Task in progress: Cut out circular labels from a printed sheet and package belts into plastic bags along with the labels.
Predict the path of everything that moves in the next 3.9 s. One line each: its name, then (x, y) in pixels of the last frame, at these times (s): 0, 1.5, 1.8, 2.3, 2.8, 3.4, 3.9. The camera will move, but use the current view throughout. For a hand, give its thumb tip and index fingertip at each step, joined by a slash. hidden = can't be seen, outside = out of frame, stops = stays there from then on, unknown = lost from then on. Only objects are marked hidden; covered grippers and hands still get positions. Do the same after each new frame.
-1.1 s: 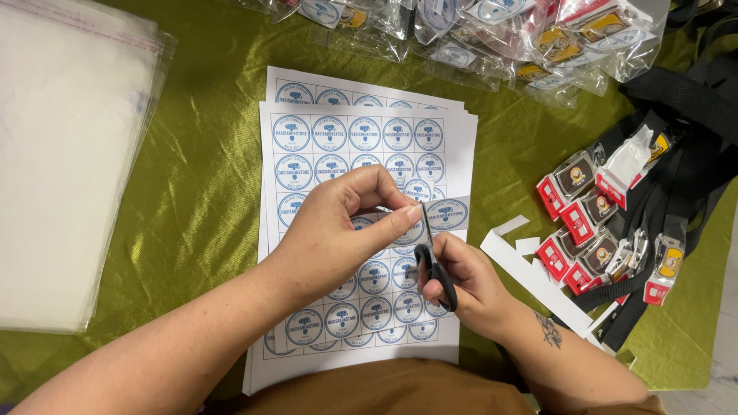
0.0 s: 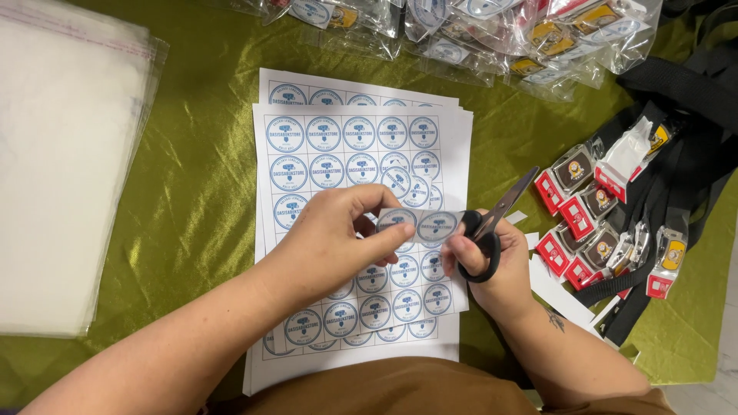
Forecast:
black-handled scissors: (485, 227) (437, 262) (436, 259) (433, 252) stops
paper strip with two round blue labels: (417, 225) (431, 212) (429, 209) (427, 206) (426, 206) (424, 218) (424, 217)
left hand: (415, 231)/(404, 238) (419, 224)/(394, 225) (418, 221)/(387, 225) (415, 217)/(385, 219) (415, 216)/(384, 217) (416, 220)/(401, 221) (417, 219)/(399, 222)
right hand: (452, 237)/(456, 241) (443, 306)/(407, 252) (439, 302)/(405, 253) (431, 291)/(417, 273) (426, 285)/(421, 274) (423, 294)/(421, 278) (421, 287)/(421, 278)

